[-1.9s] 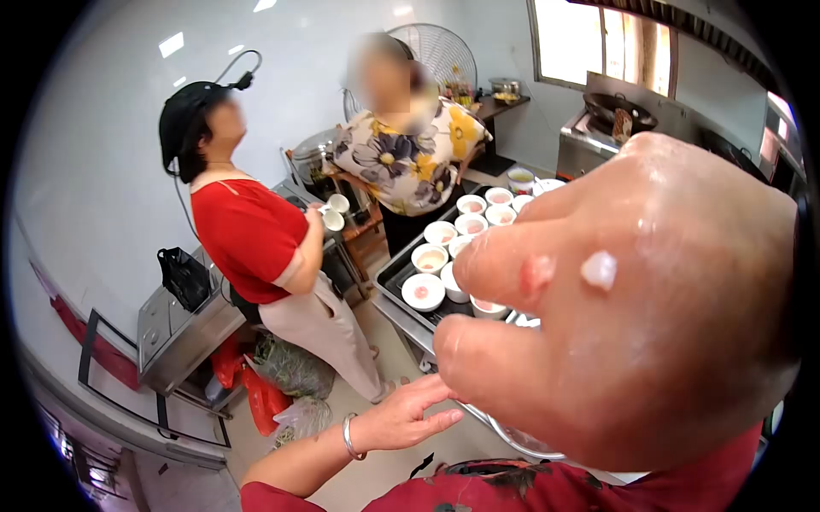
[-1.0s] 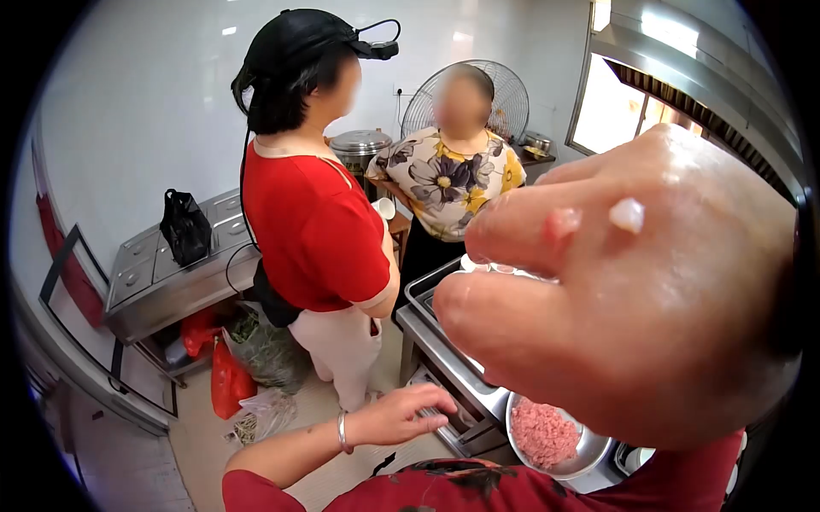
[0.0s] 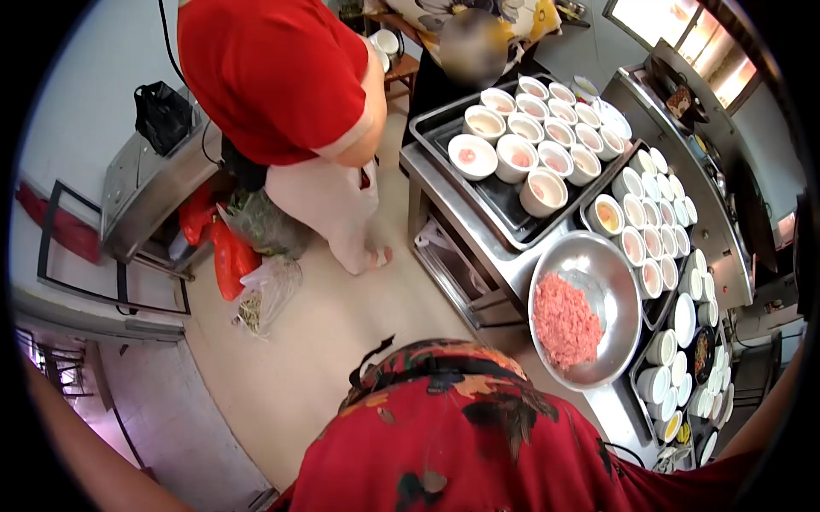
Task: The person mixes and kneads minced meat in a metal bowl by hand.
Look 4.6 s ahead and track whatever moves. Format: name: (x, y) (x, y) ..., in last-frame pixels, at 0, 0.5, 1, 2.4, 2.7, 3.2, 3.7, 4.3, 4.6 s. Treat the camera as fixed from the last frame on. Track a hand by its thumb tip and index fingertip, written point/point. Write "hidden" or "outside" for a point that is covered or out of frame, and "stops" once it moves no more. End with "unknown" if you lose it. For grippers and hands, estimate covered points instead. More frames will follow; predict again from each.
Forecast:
right hand: (566, 329)/(560, 298) (542, 333)/(538, 306) (571, 314)/(570, 282) (541, 298)/(563, 264) (542, 289)/(553, 285) (547, 275)/(555, 271) (557, 273)/(554, 276) stops

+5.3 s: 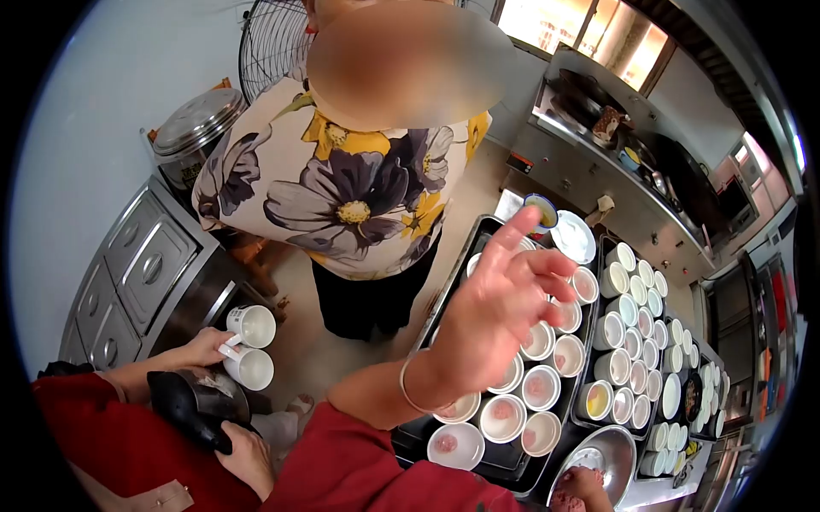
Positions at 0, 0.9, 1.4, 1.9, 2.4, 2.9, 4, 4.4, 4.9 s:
left hand: (532, 301)/(535, 226) (565, 469)/(571, 461) (571, 472)/(576, 465) (569, 472)/(574, 465) (569, 469)/(575, 465) (578, 474)/(583, 467) (611, 448)/(609, 463) (624, 454)/(626, 469) (628, 451)/(629, 464)
right hand: (556, 488)/(563, 480) (564, 491)/(568, 482) (560, 497)/(563, 489) (566, 496)/(573, 485) (561, 495)/(569, 485) (575, 484)/(579, 479) (601, 490)/(608, 483) (609, 492)/(618, 484) (612, 493)/(619, 480)

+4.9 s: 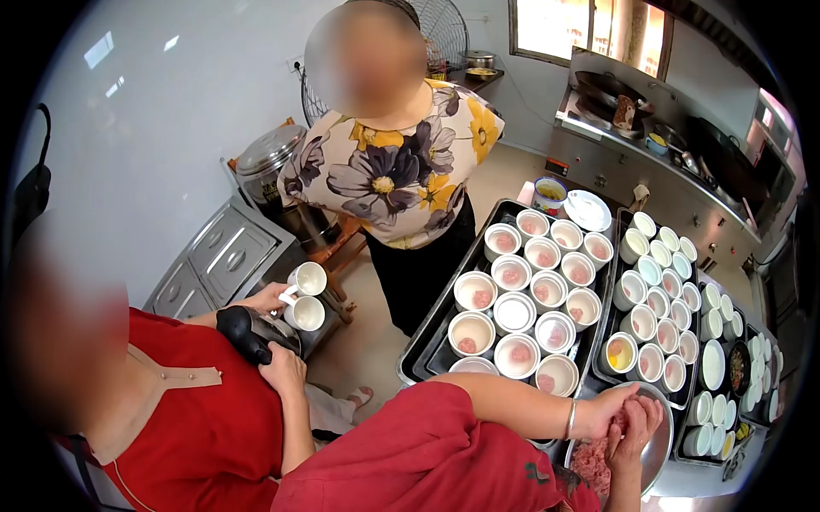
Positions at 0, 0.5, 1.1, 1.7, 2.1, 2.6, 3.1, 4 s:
left hand: (640, 385)/(644, 401) (645, 395)/(643, 403) (615, 357)/(625, 377) (618, 402)/(631, 385) (612, 361)/(623, 388) (627, 429)/(636, 420) (615, 375)/(624, 402) (585, 339)/(602, 366)
right hand: (618, 422)/(626, 408) (654, 402)/(645, 387) (611, 388)/(619, 365) (628, 375)/(615, 373) (609, 385)/(610, 384) (639, 403)/(627, 397) (622, 402)/(621, 395) (592, 380)/(597, 361)

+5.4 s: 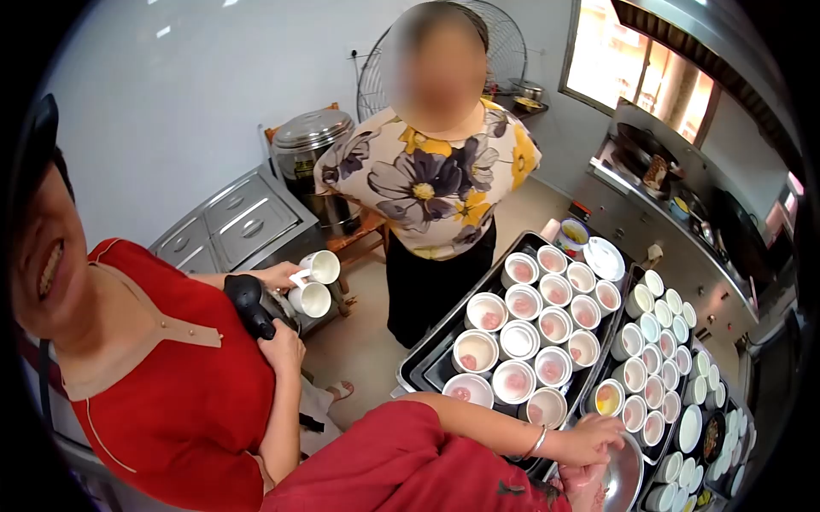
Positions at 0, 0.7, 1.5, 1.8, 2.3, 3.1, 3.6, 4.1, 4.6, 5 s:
small lump of minced meat: hidden (592, 449) (591, 449) (587, 453) (582, 461) (584, 455) (585, 452) (591, 441) (597, 435) (582, 405)
left hand: (609, 445)/(620, 432) (606, 413)/(608, 435) (599, 423)/(601, 443) (600, 431)/(600, 441) (597, 449)/(604, 447) (600, 451)/(608, 451) (593, 451)/(598, 448) (601, 435)/(604, 431) (609, 392)/(615, 412) (585, 376)/(591, 393)
right hand: (610, 429)/(605, 422) (619, 448)/(612, 439) (586, 457)/(600, 443) (580, 464)/(599, 445) (579, 463)/(592, 450) (587, 455)/(594, 451) (607, 458)/(611, 457) (580, 499)/(587, 489) (619, 421)/(609, 413) (610, 412)/(607, 390)

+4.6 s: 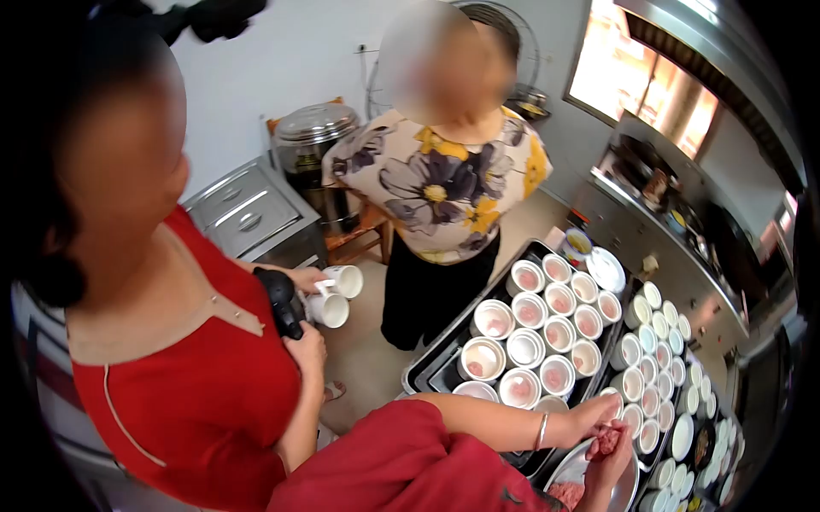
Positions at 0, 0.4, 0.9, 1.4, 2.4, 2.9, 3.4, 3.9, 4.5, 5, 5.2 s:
small lump of minced meat: (605, 440) (589, 412) (602, 419) (613, 415) (606, 405) (603, 400) (602, 404) (614, 414) (608, 415) (602, 415) (600, 415)
left hand: (617, 399)/(622, 418) (593, 384)/(598, 401) (608, 386)/(615, 400) (617, 393)/(621, 406) (626, 385)/(628, 397) (602, 372)/(615, 389) (607, 379)/(616, 396) (622, 382)/(628, 396) (605, 385)/(617, 405) (628, 390)/(633, 398) (603, 376)/(612, 396)
right hand: (625, 426)/(616, 420) (618, 418)/(614, 397) (623, 405)/(610, 410) (638, 414)/(630, 397) (625, 398)/(614, 388) (617, 393)/(617, 387) (615, 398)/(609, 393) (628, 406)/(620, 393) (603, 410)/(603, 404) (624, 410)/(616, 405) (615, 405)/(605, 408)

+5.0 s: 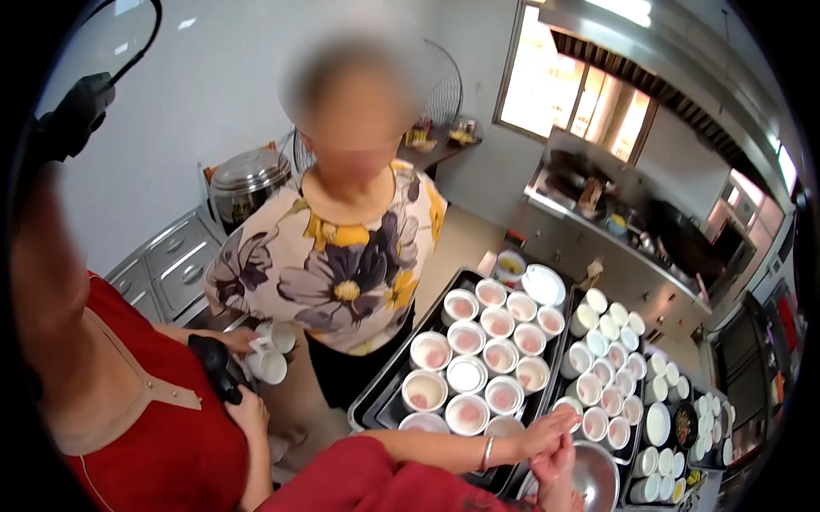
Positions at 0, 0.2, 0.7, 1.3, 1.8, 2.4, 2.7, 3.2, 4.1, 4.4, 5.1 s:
small lump of minced meat: (546, 436) (544, 437) hidden hidden (542, 426) (536, 432) (532, 434) (541, 438) (589, 454) (596, 417) hidden
left hand: (565, 412)/(574, 417) (539, 401)/(554, 416) (556, 408)/(564, 411) (533, 395)/(549, 408) (537, 391)/(552, 402) (556, 406)/(565, 408) (535, 397)/(554, 414) (547, 399)/(559, 410) (515, 408)/(524, 416) (490, 424)/(498, 429) (481, 413)/(488, 416)
right hand: (570, 428)/(560, 425) (559, 425)/(549, 429) (559, 416)/(546, 411) (534, 421)/(536, 410) (564, 416)/(547, 416) (560, 419)/(548, 415) (546, 420)/(542, 418) (556, 423)/(544, 420) (599, 440)/(592, 442) (607, 403)/(602, 407) (599, 352)/(599, 344)

